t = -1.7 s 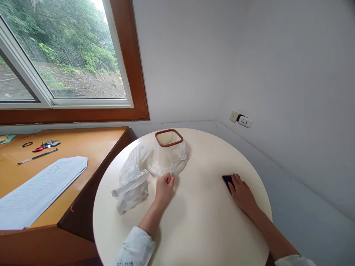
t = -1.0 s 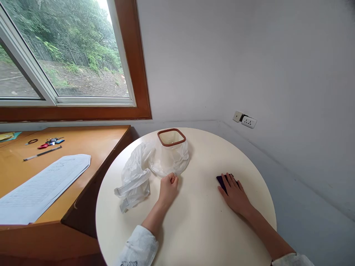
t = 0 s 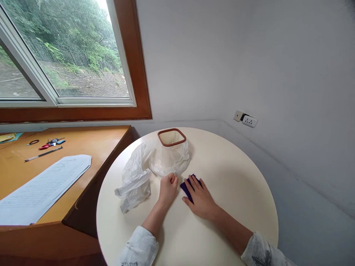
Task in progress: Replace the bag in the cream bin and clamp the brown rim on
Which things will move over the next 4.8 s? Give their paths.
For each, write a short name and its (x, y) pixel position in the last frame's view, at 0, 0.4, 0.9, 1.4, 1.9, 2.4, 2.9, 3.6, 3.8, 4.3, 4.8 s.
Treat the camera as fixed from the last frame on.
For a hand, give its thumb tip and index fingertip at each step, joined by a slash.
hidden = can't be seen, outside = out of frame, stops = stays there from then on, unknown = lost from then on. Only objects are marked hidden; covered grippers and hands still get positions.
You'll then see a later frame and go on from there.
purple cloth: (190, 187) (177, 188) (172, 181) (173, 181) (221, 189) (174, 188) (168, 192) (171, 189) stops
left hand: (175, 178)/(170, 184) (173, 176)/(168, 182) (169, 173)/(163, 181) (169, 173)/(163, 181) (170, 174)/(163, 181) (168, 174)/(162, 182) (166, 173)/(160, 183) (167, 176)/(161, 185) (169, 177)/(162, 186) stops
right hand: (184, 197)/(185, 180) (169, 200)/(169, 181) (161, 196)/(157, 181) (161, 195)/(158, 179) (218, 197)/(219, 182) (167, 200)/(169, 182) (175, 191)/(169, 191) (196, 180)/(200, 183) stops

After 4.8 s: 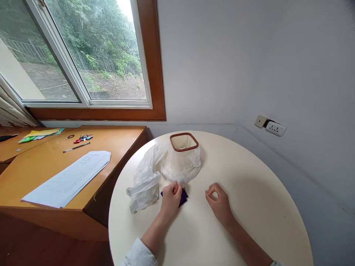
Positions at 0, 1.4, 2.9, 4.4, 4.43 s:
purple cloth: (180, 197) (180, 191) (185, 203) (180, 207) (180, 207)
left hand: (180, 184)/(172, 193) (176, 182)/(168, 192) (178, 185)/(171, 194) (178, 191)/(170, 200) (178, 191)/(170, 200)
right hand: (208, 192)/(212, 198) (173, 208)/(166, 202) (186, 205)/(187, 209) (194, 201)/(204, 209) (194, 201)/(204, 209)

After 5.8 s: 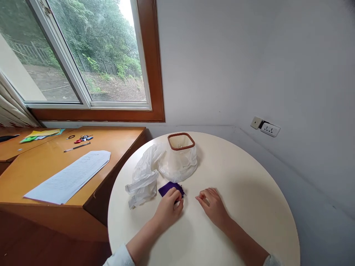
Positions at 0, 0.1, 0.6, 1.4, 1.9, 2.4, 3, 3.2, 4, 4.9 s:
cream bin: (181, 153) (181, 153) (181, 153) (181, 153) (182, 153) (195, 172) stops
brown bin rim: (181, 141) (181, 141) (181, 141) (181, 141) (182, 142) (196, 160) (199, 159) (199, 159) (198, 159) (200, 153)
white bin bag with rubbish: (181, 162) (181, 162) (181, 162) (181, 162) (182, 162) (193, 186) (197, 190) stops
left hand: (181, 200)/(180, 203) (189, 214)/(192, 200) (202, 231)/(205, 203) (188, 192)/(188, 199) (179, 175)/(176, 165) unknown
right hand: (199, 196)/(201, 201) (206, 198)/(205, 200) (212, 213)/(207, 194) (205, 177)/(200, 173) (182, 153)/(181, 152) (201, 176)/(201, 176) (203, 171)/(206, 174) stops

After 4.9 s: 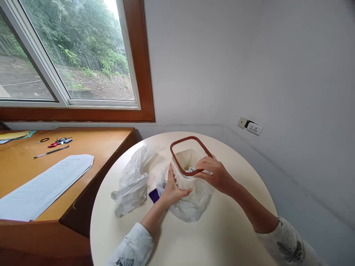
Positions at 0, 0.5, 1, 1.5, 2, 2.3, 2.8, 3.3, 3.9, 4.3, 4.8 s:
cream bin: (188, 175) (188, 176) (188, 173) (190, 173) (194, 181) stops
brown bin rim: (191, 155) (196, 150) (226, 151) (233, 181) (231, 190) (234, 192) stops
white bin bag with rubbish: (188, 191) (188, 191) (187, 189) (188, 189) (188, 188) (187, 187) (186, 181) (191, 165) (195, 152) (195, 151) (198, 141)
left hand: (190, 189)/(173, 161) (190, 189)/(173, 161) (186, 184)/(170, 160) (185, 183)/(167, 159) (165, 168)/(165, 160) (167, 171)/(165, 165) (167, 157)/(165, 158) (155, 138)/(152, 135) (141, 126)/(148, 128) (150, 141)/(152, 131) (192, 103)/(191, 109)
right hand: (195, 173)/(196, 174) (200, 167)/(200, 169) (226, 167)/(225, 166) (231, 192)/(230, 191) (231, 205)/(230, 202) (224, 182)/(222, 183) (212, 171)/(214, 174) (233, 150)/(229, 152) (241, 125)/(240, 129) (236, 154)/(227, 142) (207, 113)/(206, 114)

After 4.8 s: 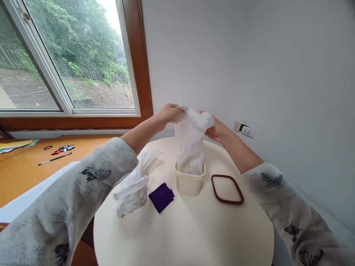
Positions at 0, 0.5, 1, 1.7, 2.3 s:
cream bin: (190, 180) (192, 184) (187, 162) (180, 149) (180, 149)
white bin bag with rubbish: (191, 143) (199, 133) (232, 123) (191, 160) (174, 184)
left hand: (185, 111)/(185, 115) (190, 170)/(189, 163) (188, 164)/(186, 165) (210, 157)/(203, 144) (184, 167)/(181, 168)
right hand: (197, 119)/(197, 120) (203, 94)/(207, 94) (233, 67)/(237, 69) (183, 121)/(187, 119) (250, 138)/(256, 136)

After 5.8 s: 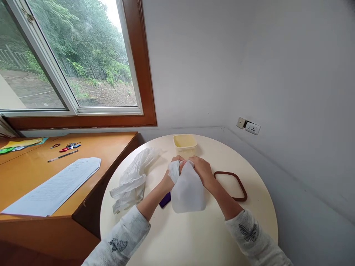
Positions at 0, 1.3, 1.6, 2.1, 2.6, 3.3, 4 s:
white bin bag with rubbish: (187, 187) (189, 185) (193, 183) (192, 178) (187, 176) (191, 181) (192, 185)
left hand: (188, 162)/(185, 167) (192, 168)/(190, 165) (196, 174)/(193, 158) (192, 172)/(185, 162) unknown
right hand: (189, 166)/(193, 169) (193, 168)/(196, 169) (196, 172)/(197, 168) (195, 167)/(191, 155) (184, 171)/(185, 167) (194, 165)/(189, 161) (193, 168)/(189, 162)

